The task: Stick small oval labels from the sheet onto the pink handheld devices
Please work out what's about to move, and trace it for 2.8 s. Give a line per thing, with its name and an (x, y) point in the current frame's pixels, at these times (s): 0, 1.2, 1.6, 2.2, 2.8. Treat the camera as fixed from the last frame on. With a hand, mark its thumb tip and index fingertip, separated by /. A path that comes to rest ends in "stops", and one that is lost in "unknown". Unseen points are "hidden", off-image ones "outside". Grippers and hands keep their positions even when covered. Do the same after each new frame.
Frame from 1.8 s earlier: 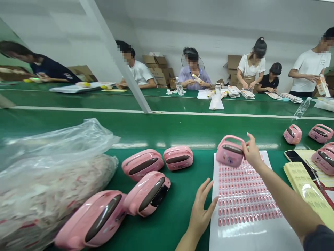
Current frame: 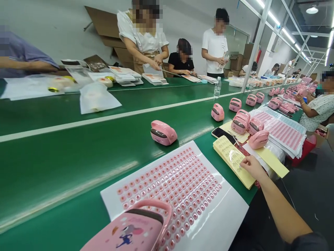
right hand: (241, 164)/(242, 166) (236, 165)/(238, 168) outside/(150, 239) (129, 249)/(142, 242) (129, 243)/(140, 240)

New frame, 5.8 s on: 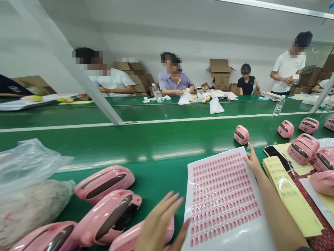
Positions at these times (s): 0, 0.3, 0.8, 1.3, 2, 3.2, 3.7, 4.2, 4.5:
white sheet of pink oval labels: (224, 199) (229, 203) (234, 204) (233, 204) (233, 203) (232, 204) (233, 204) (215, 220) (213, 221)
left hand: (185, 222)/(179, 203) (236, 174)/(225, 153) (242, 181)/(236, 154) (242, 173)/(241, 160) (245, 167)/(247, 166) (245, 171)/(236, 168) (197, 172)/(196, 170) (211, 189)/(206, 189) (208, 194)/(206, 188)
right hand: (242, 156)/(246, 144) (246, 162)/(248, 145) (245, 171)/(254, 148) (250, 170)/(255, 148) (253, 172)/(256, 150) (254, 171)/(263, 151) unknown

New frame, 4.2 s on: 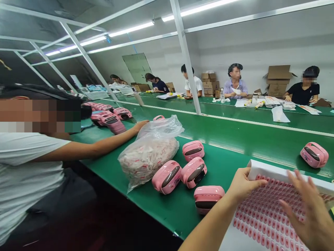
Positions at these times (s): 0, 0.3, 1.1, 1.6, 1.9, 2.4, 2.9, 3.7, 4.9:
white sheet of pink oval labels: (271, 216) (271, 216) (279, 214) (273, 202) (271, 206) (269, 210) (275, 216) (271, 218) (273, 216)
left hand: (272, 186)/(262, 184) (268, 189)/(263, 183) (252, 184)/(248, 182) (248, 175)/(243, 172) (251, 179)/(247, 178) (253, 174)/(241, 175) (276, 187)/(291, 177) (270, 184)/(280, 184) (285, 186)/(287, 189)

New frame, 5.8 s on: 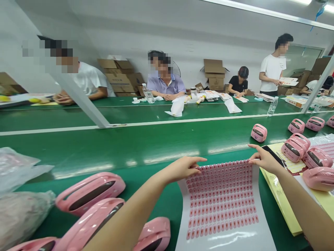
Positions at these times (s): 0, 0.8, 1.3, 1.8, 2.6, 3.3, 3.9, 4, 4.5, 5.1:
pink handheld device: (154, 235) (154, 235) (166, 235) (189, 189) (187, 187) (190, 191) (187, 193) (188, 193) (188, 196) (191, 193)
left hand: (199, 173)/(205, 161) outside/(149, 212) (173, 205)/(174, 183) (173, 201)/(179, 171) (171, 191)/(184, 176) (177, 197)/(184, 179) (179, 197)/(192, 175) (179, 197)/(193, 175) (178, 200)/(193, 175) (175, 202)/(188, 179)
right hand: (249, 162)/(246, 147) (237, 147)/(241, 137) (179, 208)/(173, 179) (212, 163)/(216, 155) (243, 151)/(239, 143) (214, 162)/(224, 152) (206, 179)/(218, 164) (207, 179)/(218, 164) (208, 187)/(212, 181) (211, 182)/(218, 162)

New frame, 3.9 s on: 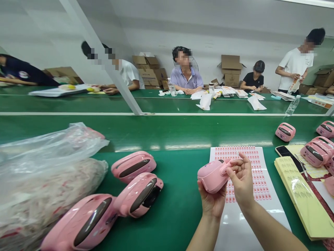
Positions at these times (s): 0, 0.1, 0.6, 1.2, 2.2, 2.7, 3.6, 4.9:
pink handheld device: (213, 176) (214, 176) (214, 177) (216, 176) (208, 177) (220, 188) (223, 191) (233, 131)
left hand: (201, 179)/(212, 162) (201, 179)/(212, 163) (201, 181)/(213, 162) (198, 182)/(208, 165) (203, 174)/(201, 168) (223, 205)/(209, 175) (225, 204)/(216, 176) (147, 191)/(129, 182)
right hand: (228, 167)/(238, 155) (229, 167)/(239, 156) (228, 174)/(234, 169) (232, 171)/(238, 153) unknown

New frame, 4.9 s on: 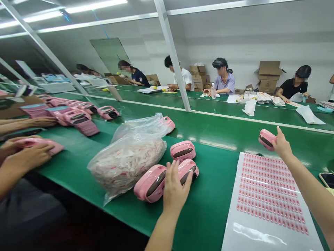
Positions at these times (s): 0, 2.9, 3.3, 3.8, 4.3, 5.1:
pink handheld device: (268, 139) (296, 144) stops
pink handheld device: (183, 151) (275, 212) (261, 196) (264, 194) (270, 198) (268, 198)
left hand: (191, 172)/(182, 161) (270, 209)/(266, 184) (251, 183)/(252, 175) (254, 178)/(257, 174) (264, 189)/(256, 174) (260, 187)/(254, 174)
right hand: (274, 141)/(279, 129) outside outside outside (285, 196)/(286, 204) (277, 194)/(277, 200)

